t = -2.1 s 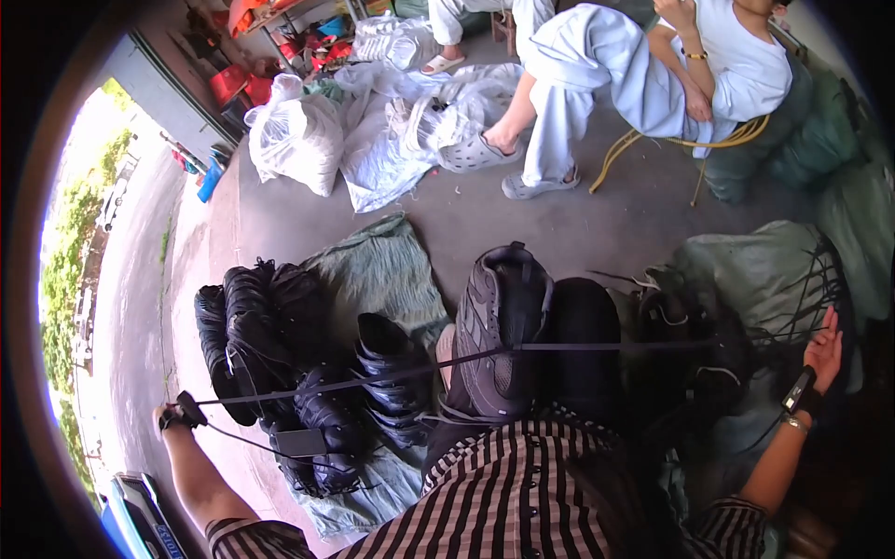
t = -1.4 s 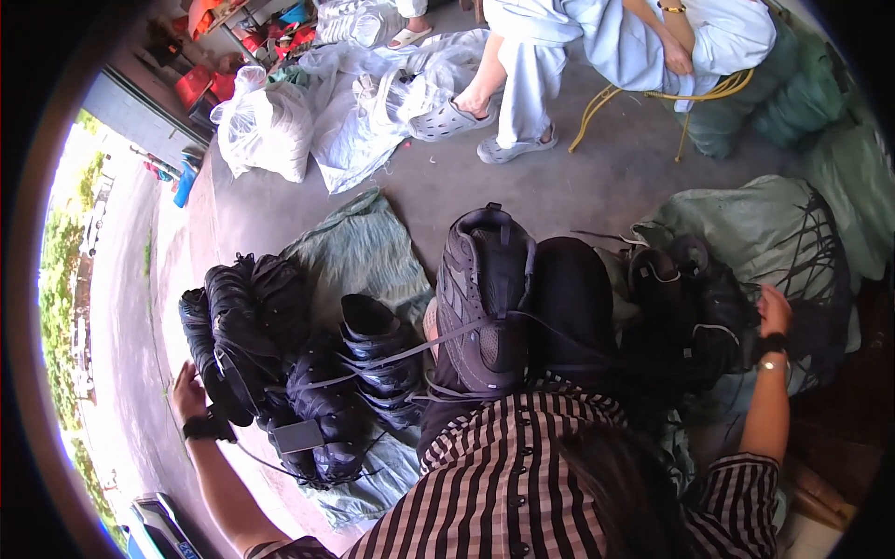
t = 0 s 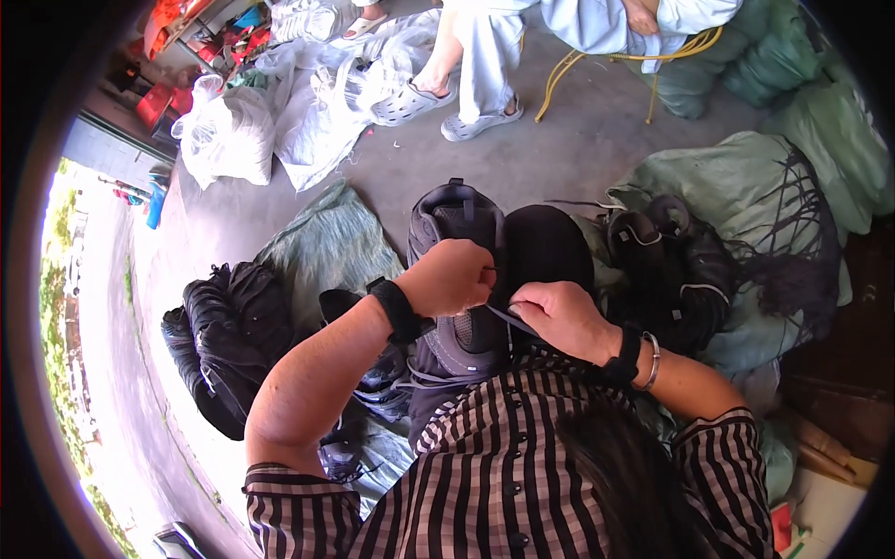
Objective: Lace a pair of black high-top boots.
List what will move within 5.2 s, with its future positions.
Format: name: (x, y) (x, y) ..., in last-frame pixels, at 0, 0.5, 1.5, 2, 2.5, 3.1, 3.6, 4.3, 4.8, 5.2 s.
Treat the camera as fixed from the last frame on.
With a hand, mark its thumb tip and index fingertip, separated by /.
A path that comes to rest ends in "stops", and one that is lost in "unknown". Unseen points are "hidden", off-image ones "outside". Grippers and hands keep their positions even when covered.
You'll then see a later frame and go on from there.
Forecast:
dark flat shoelace: (503, 313) (501, 318) (500, 303) (511, 317) (516, 313) (507, 291) (497, 298) (496, 291) (549, 266) (544, 265)
left hand: (480, 290)/(478, 288) (482, 292)/(479, 288) (487, 291)/(483, 285) (502, 292)/(491, 289) (503, 294)/(494, 292) (491, 272)/(493, 269) (490, 288)/(488, 293) (482, 248)/(481, 235) (448, 265)/(440, 254) (415, 304)/(420, 299)
right hand: (516, 306)/(517, 307) (522, 304)/(520, 304) (511, 303)/(510, 312) (508, 302)/(510, 312) (510, 297)/(510, 307) (515, 301)/(503, 283) (507, 302)/(505, 286) (510, 296)/(509, 286) (620, 190)/(614, 215) (705, 172)/(700, 179)

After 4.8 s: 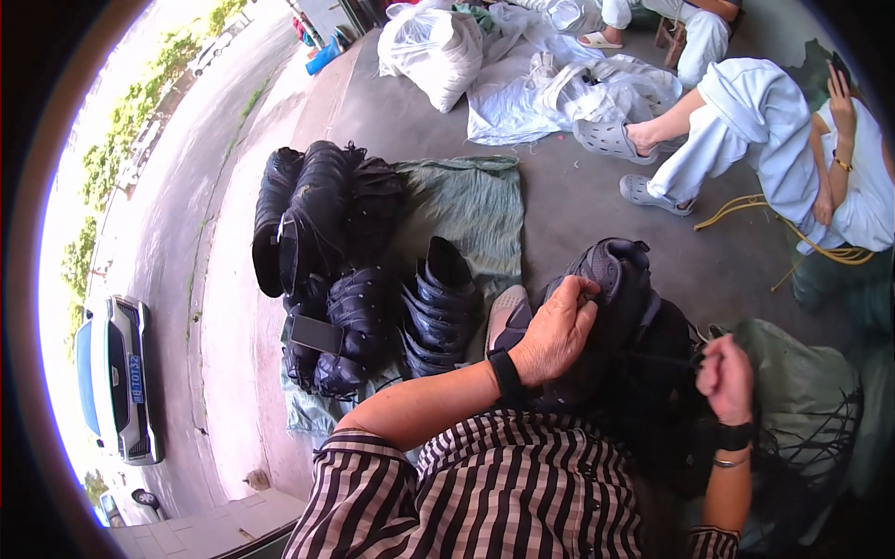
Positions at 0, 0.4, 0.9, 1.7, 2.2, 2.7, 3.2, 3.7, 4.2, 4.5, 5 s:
dark flat shoelace: (646, 355) (629, 348) (603, 369) (598, 338) (611, 333) (615, 344) (635, 309) (606, 336) (616, 338) (647, 307) (624, 302)
left hand: (593, 304)/(589, 290) (541, 312)/(545, 311) (568, 345)/(564, 353) (584, 342)/(580, 336) (588, 340)/(606, 315) (600, 348)/(610, 338) (603, 285)/(600, 269) (626, 242)/(613, 256) (615, 254)/(614, 260) (642, 286)/(648, 271) (616, 245)/(633, 258)
right hand: (734, 335)/(717, 351) (792, 362)/(785, 364) (627, 410)/(633, 418) (612, 341)/(596, 335) (606, 339)/(595, 336) (614, 341)/(610, 353) (695, 260)/(691, 260) (671, 287)/(668, 287) (667, 294)/(661, 295) (703, 273)/(695, 273) (653, 281)/(648, 280)

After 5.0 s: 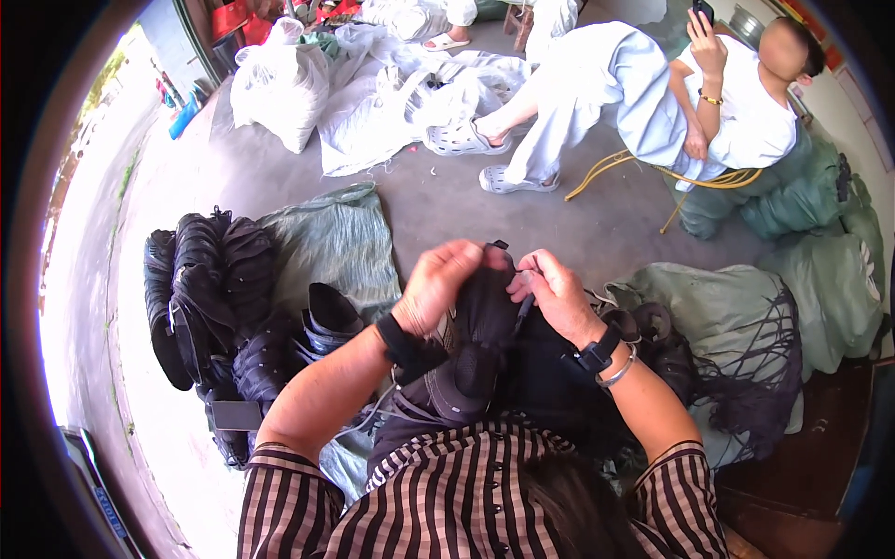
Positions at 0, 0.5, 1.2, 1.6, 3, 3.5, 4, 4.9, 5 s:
dark flat shoelace: (501, 300) (476, 290) (495, 301) (519, 287) (616, 323) (553, 325) (504, 331) (513, 348) (512, 338)
left hand: (476, 249)/(497, 256) (466, 278)/(480, 262) (473, 300)/(486, 286) (502, 304)/(515, 301) (541, 315)/(552, 302) (541, 324)/(538, 331) (461, 359)/(457, 333) (489, 363)/(485, 351) (484, 367)/(477, 356)
right hand: (526, 271)/(521, 271) (500, 306)/(495, 301) (506, 287)/(505, 291) (557, 267)/(534, 269) unknown

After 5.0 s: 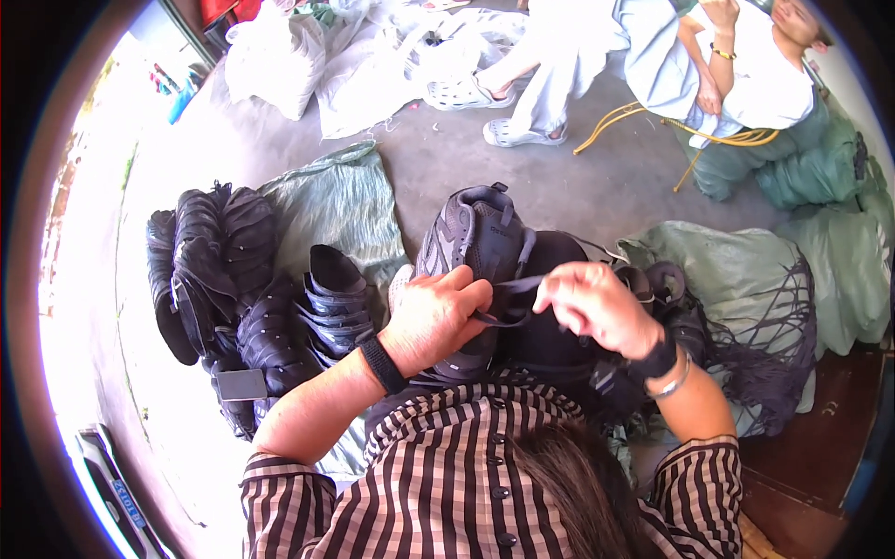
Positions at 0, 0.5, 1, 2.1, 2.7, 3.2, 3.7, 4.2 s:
dark flat shoelace: (515, 288) (498, 236) (514, 248) (500, 220) (544, 218) (508, 221) (515, 226) (530, 238)
left hand: (485, 320)/(477, 308) (473, 326)/(457, 304) (474, 323)/(474, 289) (464, 346)/(472, 339) (467, 311)/(473, 287) (465, 298)/(461, 290) (450, 292)/(445, 278) (474, 271)/(475, 260)
right hand: (545, 284)/(549, 310) (518, 166)/(519, 194) (521, 291)/(528, 299) (528, 146)/(530, 188) (595, 136)/(596, 174) (554, 153)/(586, 167) (582, 155)/(597, 184) (632, 187)/(654, 177)

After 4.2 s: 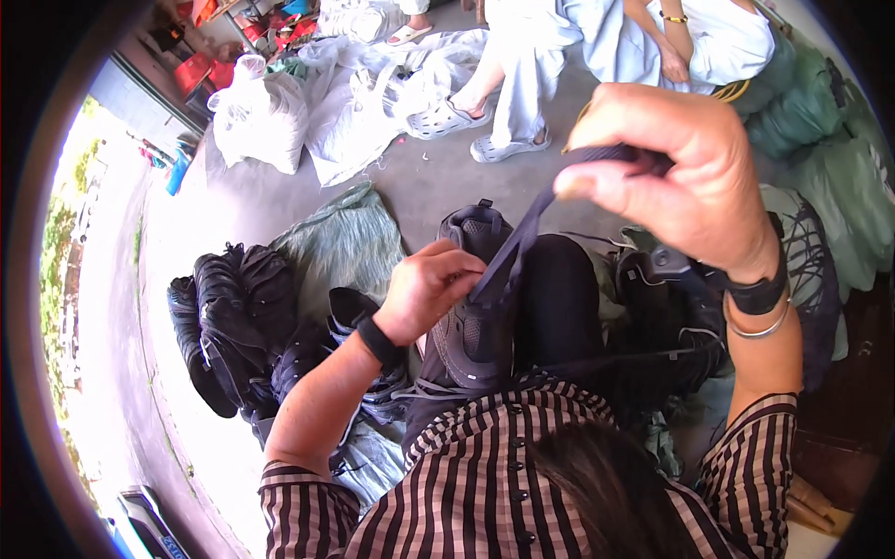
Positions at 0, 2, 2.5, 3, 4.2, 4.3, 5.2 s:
dark gray high-top boot: (475, 296) (453, 299) (475, 296) stops
dark flat shoelace: (515, 245) (454, 311) (476, 304) (488, 311) (489, 304) stops
left hand: (478, 285)/(477, 275) (170, 312)/(174, 315) (287, 254)/(287, 240) (454, 327)/(452, 333) (458, 292)/(448, 298) (458, 295)/(449, 302) (458, 297)/(450, 308)
right hand: (579, 177)/(597, 162) (793, 307)/(791, 306) (583, 247)/(580, 227) (526, 307)/(535, 309) (520, 308)/(530, 303) stops

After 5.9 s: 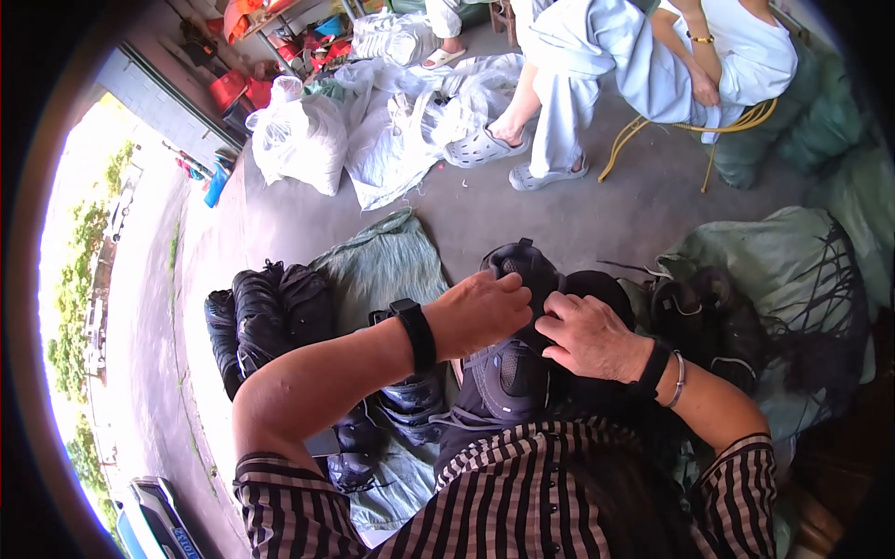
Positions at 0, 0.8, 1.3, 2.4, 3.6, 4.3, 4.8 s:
dark flat shoelace: (529, 340) (527, 342) (537, 341) (513, 325) (549, 326) (558, 323) (520, 330)
left hand: (496, 338)/(509, 323) (531, 303)/(524, 315) (546, 323)/(542, 317) (315, 235)/(325, 234) (515, 337)/(512, 324) (505, 330)/(502, 313) (483, 336)/(474, 327)
right hand: (550, 349)/(552, 333) (554, 346)/(553, 334) (559, 345)/(561, 335) (642, 265)/(633, 278) (573, 300)/(571, 319) (638, 303)/(634, 309) (553, 347)/(558, 339)

